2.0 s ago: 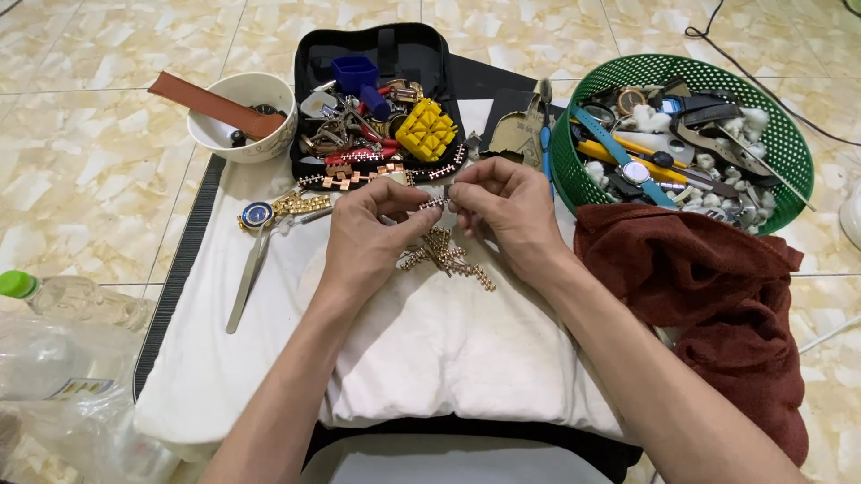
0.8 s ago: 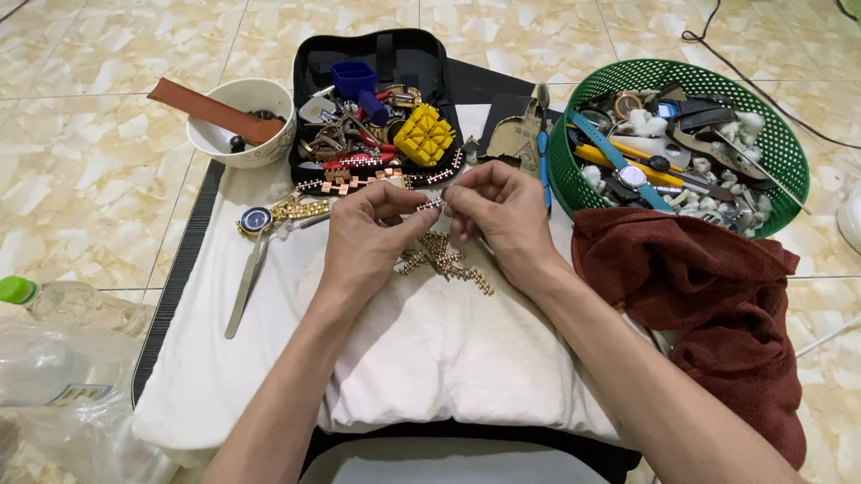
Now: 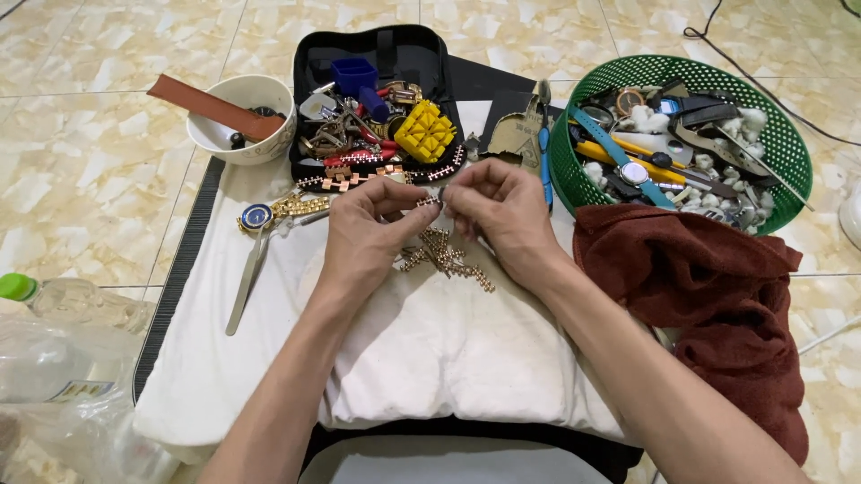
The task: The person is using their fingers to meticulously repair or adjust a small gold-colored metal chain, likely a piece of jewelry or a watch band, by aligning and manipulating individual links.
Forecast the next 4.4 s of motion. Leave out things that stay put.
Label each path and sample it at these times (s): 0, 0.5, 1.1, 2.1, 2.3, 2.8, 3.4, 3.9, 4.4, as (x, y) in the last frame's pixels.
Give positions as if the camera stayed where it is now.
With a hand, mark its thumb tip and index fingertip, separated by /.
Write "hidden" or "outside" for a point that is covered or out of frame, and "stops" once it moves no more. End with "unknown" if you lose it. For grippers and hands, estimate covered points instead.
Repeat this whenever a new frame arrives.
small metal clasp piece: (441, 194) (452, 185) (445, 190) (460, 179) (448, 187) (449, 186) hidden hidden hidden
right hand: (446, 195)/(450, 186) (458, 185)/(464, 177) (452, 193)/(457, 184) (468, 181)/(472, 174) (453, 188)/(457, 179) stops

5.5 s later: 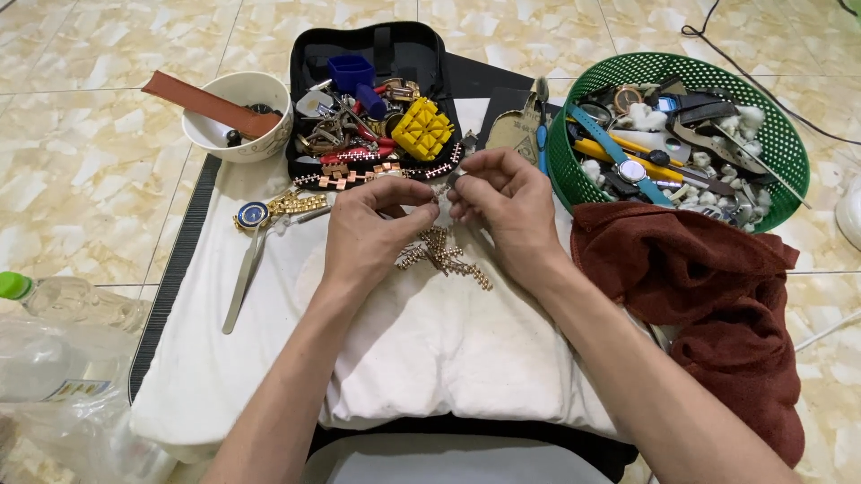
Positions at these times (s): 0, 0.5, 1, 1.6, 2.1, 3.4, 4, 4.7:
short gold watch band segment: (439, 192) (434, 195) (430, 196) (426, 196) (430, 200) (429, 205) (428, 206) (433, 201)
right hand: (460, 183)/(463, 165) (449, 202)/(442, 176) (449, 201)/(441, 176) (439, 201)/(440, 185) (445, 204)/(447, 190) (448, 206)/(447, 195) (445, 207)/(445, 196) (453, 194)/(454, 182)

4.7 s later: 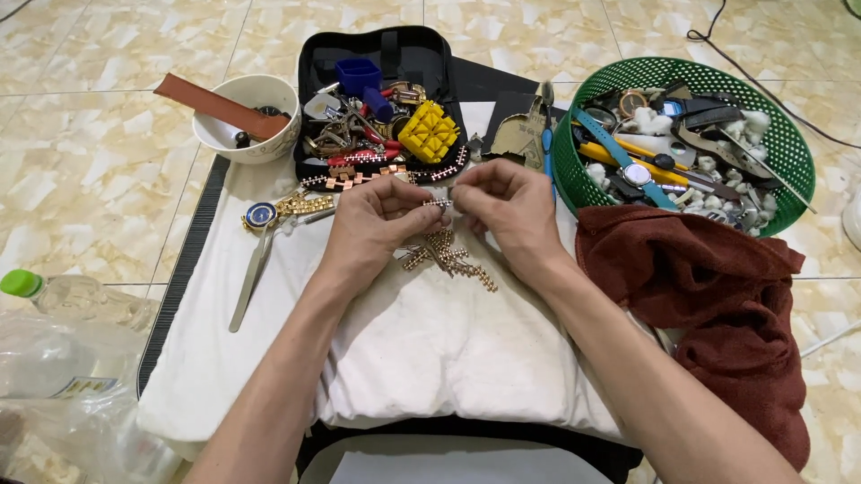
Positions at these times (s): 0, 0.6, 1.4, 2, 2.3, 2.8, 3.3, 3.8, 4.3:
short gold watch band segment: (436, 203) (438, 204) (446, 208) (466, 243) (467, 242) (469, 224) (448, 198) stops
small metal clasp piece: (451, 194) (451, 190) (446, 190) (455, 180) (471, 169) (468, 172) (449, 185) hidden hidden
left hand: (438, 214)/(431, 197) (444, 221)/(433, 201) (439, 231)/(434, 181) (446, 231)/(445, 197) (470, 256)/(469, 235) (487, 238)/(474, 224) (439, 209)/(443, 193) (447, 227)/(445, 191) (454, 218)/(441, 195)
right hand: (455, 196)/(457, 184) (454, 193)/(457, 184) (452, 194)/(455, 182) (460, 185)/(464, 174) (477, 173)/(484, 164) (472, 175)/(479, 165) (456, 190)/(462, 179) (461, 186)/(466, 176) (464, 183)/(469, 172)

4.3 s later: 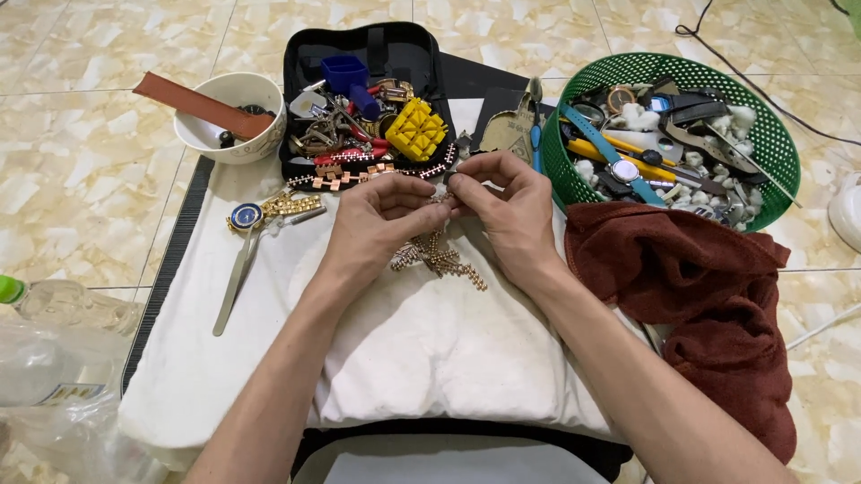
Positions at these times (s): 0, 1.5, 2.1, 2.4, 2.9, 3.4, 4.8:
small metal clasp piece: hidden (439, 197) (436, 197) (453, 181) (442, 189) stops
left hand: (447, 215)/(434, 191) (431, 208)/(425, 188) (431, 210)/(428, 191) (433, 207)/(427, 188) stops
right hand: (457, 180)/(463, 169) (442, 200)/(444, 186) (443, 200)/(442, 189) (464, 184)/(465, 173) (446, 191)/(449, 180) stops

